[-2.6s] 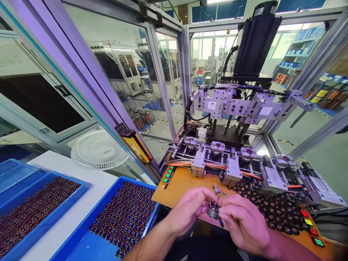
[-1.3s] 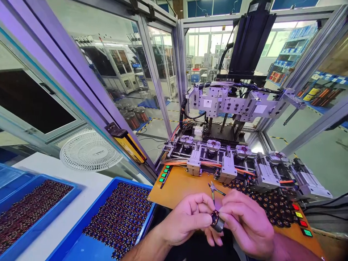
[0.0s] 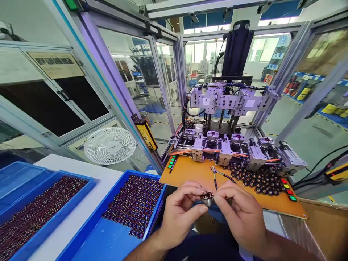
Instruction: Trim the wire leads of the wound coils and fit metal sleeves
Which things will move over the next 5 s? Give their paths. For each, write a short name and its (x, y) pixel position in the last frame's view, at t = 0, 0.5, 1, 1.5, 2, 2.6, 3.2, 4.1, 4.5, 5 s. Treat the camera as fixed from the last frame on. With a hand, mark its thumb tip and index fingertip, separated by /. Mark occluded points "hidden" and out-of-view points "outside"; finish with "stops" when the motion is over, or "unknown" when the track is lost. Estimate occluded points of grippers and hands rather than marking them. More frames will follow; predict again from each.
wound stator coil with metal ring: (207, 199) (204, 195) (202, 197) (208, 187) (208, 188) (202, 190) (202, 197) (199, 201) stops
left hand: (208, 208)/(204, 196) (205, 206)/(199, 200) (203, 208)/(201, 192) (202, 198)/(203, 185) (207, 194)/(207, 186) (204, 198)/(206, 184) (207, 207)/(207, 193) (201, 210)/(203, 194) (200, 210)/(199, 199) (201, 207)/(200, 194)
right hand: (217, 196)/(215, 205) (208, 205)/(210, 215) (208, 196)/(198, 204) (207, 194)/(207, 186) (210, 191)/(210, 185) (213, 208)/(212, 187) (209, 202)/(216, 210) (209, 199)/(212, 202) (205, 202)/(208, 212) (204, 201)/(207, 208)

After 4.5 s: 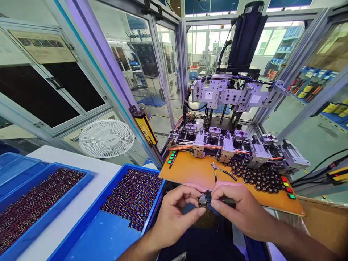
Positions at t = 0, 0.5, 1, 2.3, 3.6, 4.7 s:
wound stator coil with metal ring: (202, 201) (204, 199) (203, 194) (196, 189) (196, 195) (196, 203)
green and black wire cutters: (219, 172) (219, 172) (219, 172) (220, 173) (214, 221) (224, 231)
left hand: (205, 211)/(205, 200) (206, 207)/(206, 194) (201, 207)/(207, 204) (196, 197)/(200, 193) (195, 205)/(199, 199) (193, 209)/(188, 200)
right hand: (211, 203)/(215, 214) (210, 202)/(213, 209) (215, 197)/(221, 208) (218, 179)/(219, 173) (221, 251)/(207, 211) (224, 238)/(207, 233)

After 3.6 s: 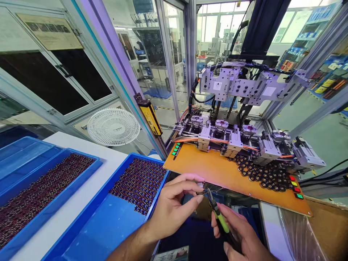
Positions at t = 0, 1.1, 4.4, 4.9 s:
wound stator coil with metal ring: (201, 188) (201, 196) hidden hidden
green and black wire cutters: (219, 215) (229, 226) hidden hidden
left hand: (200, 197)/(204, 193) (198, 202)/(193, 193) (192, 201)/(197, 197) (171, 208)/(176, 203)
right hand: (223, 244)/(211, 205) (228, 233)/(210, 225) unknown

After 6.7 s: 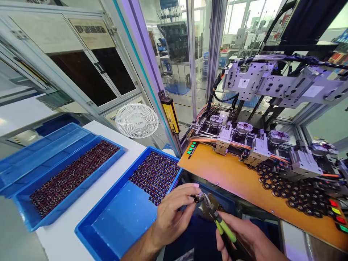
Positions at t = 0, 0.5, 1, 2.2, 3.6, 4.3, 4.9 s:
wound stator coil with metal ring: (198, 197) (199, 195) (201, 194) (215, 214) (223, 207) (231, 201) (232, 194)
green and black wire cutters: hidden (218, 216) (242, 183) (246, 178) stops
left hand: (193, 202)/(196, 201) (194, 200)/(199, 198) (199, 200)/(193, 191) (210, 217)/(209, 210) (219, 213)/(224, 202) (231, 207)/(234, 196) (232, 216)/(225, 184)

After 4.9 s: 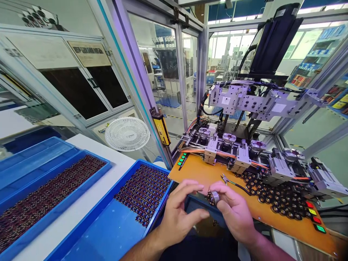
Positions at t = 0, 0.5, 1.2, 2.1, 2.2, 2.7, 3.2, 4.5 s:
wound stator coil with metal ring: (213, 198) (214, 197) (213, 200) (209, 205) (209, 205) (208, 207) (209, 209) (206, 205)
left hand: (212, 217)/(207, 189) (213, 204)/(215, 192) (218, 213)/(214, 192) (208, 211)/(212, 200) (208, 212)/(211, 201) (211, 217)/(212, 202) (213, 220)/(214, 203) (210, 218)/(209, 198)
right hand: (218, 202)/(209, 193) (215, 204)/(212, 193) (217, 201)/(210, 190) (218, 210)/(218, 214) (218, 212)/(218, 212) (216, 203)/(214, 206) (217, 205)/(219, 214) (225, 210)/(222, 211)

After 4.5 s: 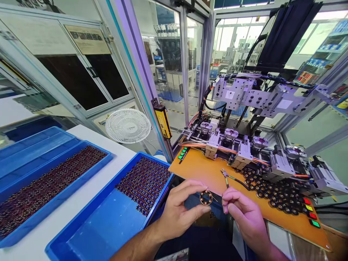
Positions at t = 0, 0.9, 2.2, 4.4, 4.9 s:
wound stator coil with metal ring: (206, 197) (209, 201) (208, 194) (132, 207) hidden
left hand: (211, 210)/(210, 191) (207, 209)/(208, 189) (208, 200)/(209, 187) (138, 202)/(137, 201) unknown
right hand: (226, 203)/(222, 203) (215, 200)/(210, 204) (213, 193)/(211, 205) (199, 215)/(205, 232) (230, 194)/(229, 180)

